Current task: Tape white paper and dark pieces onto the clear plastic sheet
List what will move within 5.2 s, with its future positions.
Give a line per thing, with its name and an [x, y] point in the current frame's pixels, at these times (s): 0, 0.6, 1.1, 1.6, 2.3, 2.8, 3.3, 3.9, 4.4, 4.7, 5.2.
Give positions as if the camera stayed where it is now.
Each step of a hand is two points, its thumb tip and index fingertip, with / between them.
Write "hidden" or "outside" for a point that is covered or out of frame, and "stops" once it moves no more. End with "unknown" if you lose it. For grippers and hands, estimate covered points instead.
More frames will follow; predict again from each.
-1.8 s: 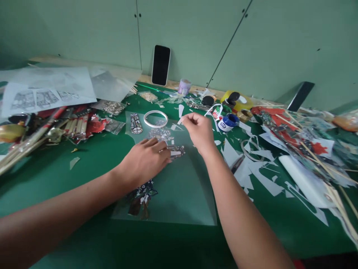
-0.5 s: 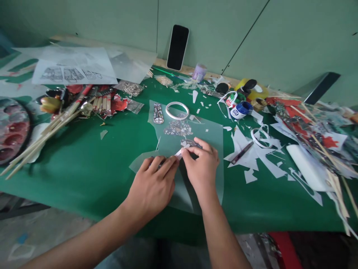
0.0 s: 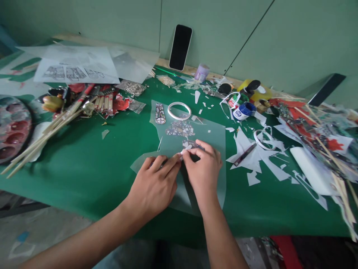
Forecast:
white tape roll: [179, 111] [179, 111] [180, 113] [180, 115] [178, 111] [177, 114] [177, 110] [176, 119] [179, 119] [179, 118] [179, 125]
clear plastic sheet: [182, 175] [184, 176] [186, 192] stops
left hand: [174, 175]/[181, 162] [175, 171]/[179, 165] [174, 119]/[176, 119] [183, 123]/[186, 117] [182, 121]/[186, 115] [180, 122]/[180, 120] [179, 120]/[178, 121] [184, 115]/[181, 116] [180, 116]/[178, 120] [181, 125]/[182, 125] [175, 136]/[180, 137]
right hand: [186, 151]/[184, 155] [190, 149]/[192, 148] [199, 116]/[194, 111] [186, 120]/[184, 114] [186, 118]/[186, 119] [186, 122]/[183, 122] [205, 115]/[195, 113] [188, 126]/[179, 114] [196, 118]/[191, 111] [188, 122]/[186, 122] [195, 118]/[192, 121]

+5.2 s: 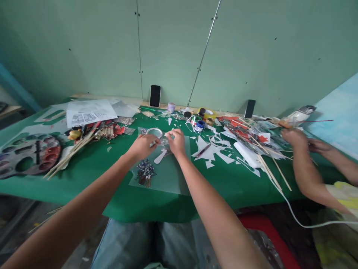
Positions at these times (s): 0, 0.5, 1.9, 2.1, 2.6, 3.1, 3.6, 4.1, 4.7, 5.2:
left hand: [156, 145]/[160, 145] [156, 165]/[161, 165] [154, 165]/[162, 162] [160, 160]/[164, 158] [156, 138]/[155, 138] [159, 141]/[162, 137] [159, 140]/[159, 139] [160, 140]/[160, 141] [159, 140]/[160, 141] [155, 138]/[156, 135]
right hand: [168, 133]/[166, 136] [166, 155]/[165, 158] [169, 149]/[170, 150] [172, 141]/[172, 143] [165, 137]/[162, 132] [164, 138]/[160, 135] [163, 139]/[161, 137] [165, 137]/[162, 140] [162, 139]/[161, 142] [169, 138]/[164, 133]

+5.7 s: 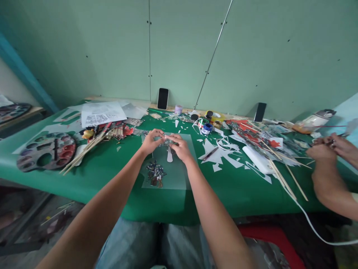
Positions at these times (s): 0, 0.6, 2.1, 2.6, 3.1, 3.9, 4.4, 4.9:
white paper strip with dark patterned piece: [169, 155] [169, 155] [172, 158] [170, 154] [168, 156] [170, 142] stops
left hand: [164, 138]/[164, 140] [166, 140]/[166, 141] [162, 164]/[172, 163] [158, 162]/[168, 155] [158, 156]/[162, 150] [173, 142]/[170, 146] stops
right hand: [170, 144]/[164, 137] [172, 141]/[172, 144] [177, 160]/[178, 158] [172, 158]/[174, 157] [169, 161]/[172, 159] [175, 142]/[174, 147] stops

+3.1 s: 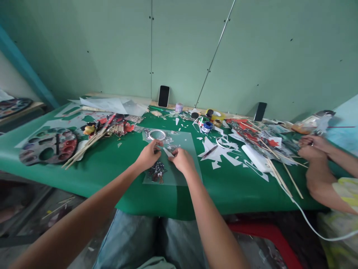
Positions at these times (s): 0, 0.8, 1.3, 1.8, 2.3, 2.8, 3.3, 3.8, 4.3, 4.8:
white paper strip with dark patterned piece: [168, 152] [171, 139] [171, 139] [171, 139] [172, 140] [172, 141] [172, 140] [175, 146] [172, 146] [171, 147]
left hand: [158, 153]/[162, 146] [173, 139]/[170, 143] [172, 137]/[170, 143] [173, 138]/[169, 143] [172, 139]/[171, 144] [172, 140]/[171, 144] [172, 140]/[172, 143] [175, 142]/[172, 142] [173, 139]/[172, 142] [172, 141]/[173, 142]
right hand: [169, 158]/[171, 156] [175, 139]/[173, 144] [172, 139]/[172, 145] [172, 140]/[174, 146] [174, 140]/[174, 145] [174, 140]/[173, 145] [173, 140]/[173, 146] [175, 139]/[173, 140] stops

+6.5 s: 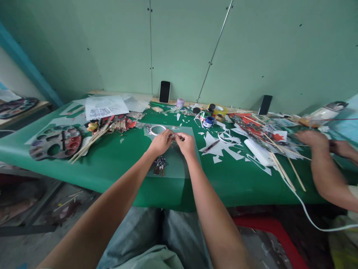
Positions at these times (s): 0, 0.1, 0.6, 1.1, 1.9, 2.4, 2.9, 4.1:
right hand: [175, 136]/[172, 136] [175, 135]/[172, 136] [175, 135]/[172, 137] [181, 132]/[180, 137] [175, 135]/[173, 139] [177, 135]/[176, 136] [176, 134]/[173, 135] [175, 135]/[172, 138]

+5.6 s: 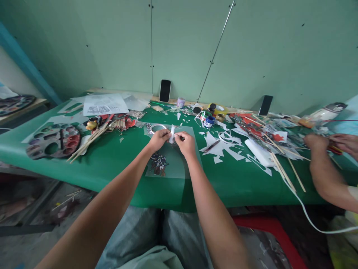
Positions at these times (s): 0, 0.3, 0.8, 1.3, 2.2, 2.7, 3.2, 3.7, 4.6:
right hand: [175, 135]/[173, 138] [183, 131]/[182, 134] [178, 132]/[179, 136] [176, 134]/[173, 134] [175, 135]/[172, 137] [177, 135]/[173, 138] [182, 131]/[180, 135] [185, 131]/[181, 133] [179, 133]/[179, 137]

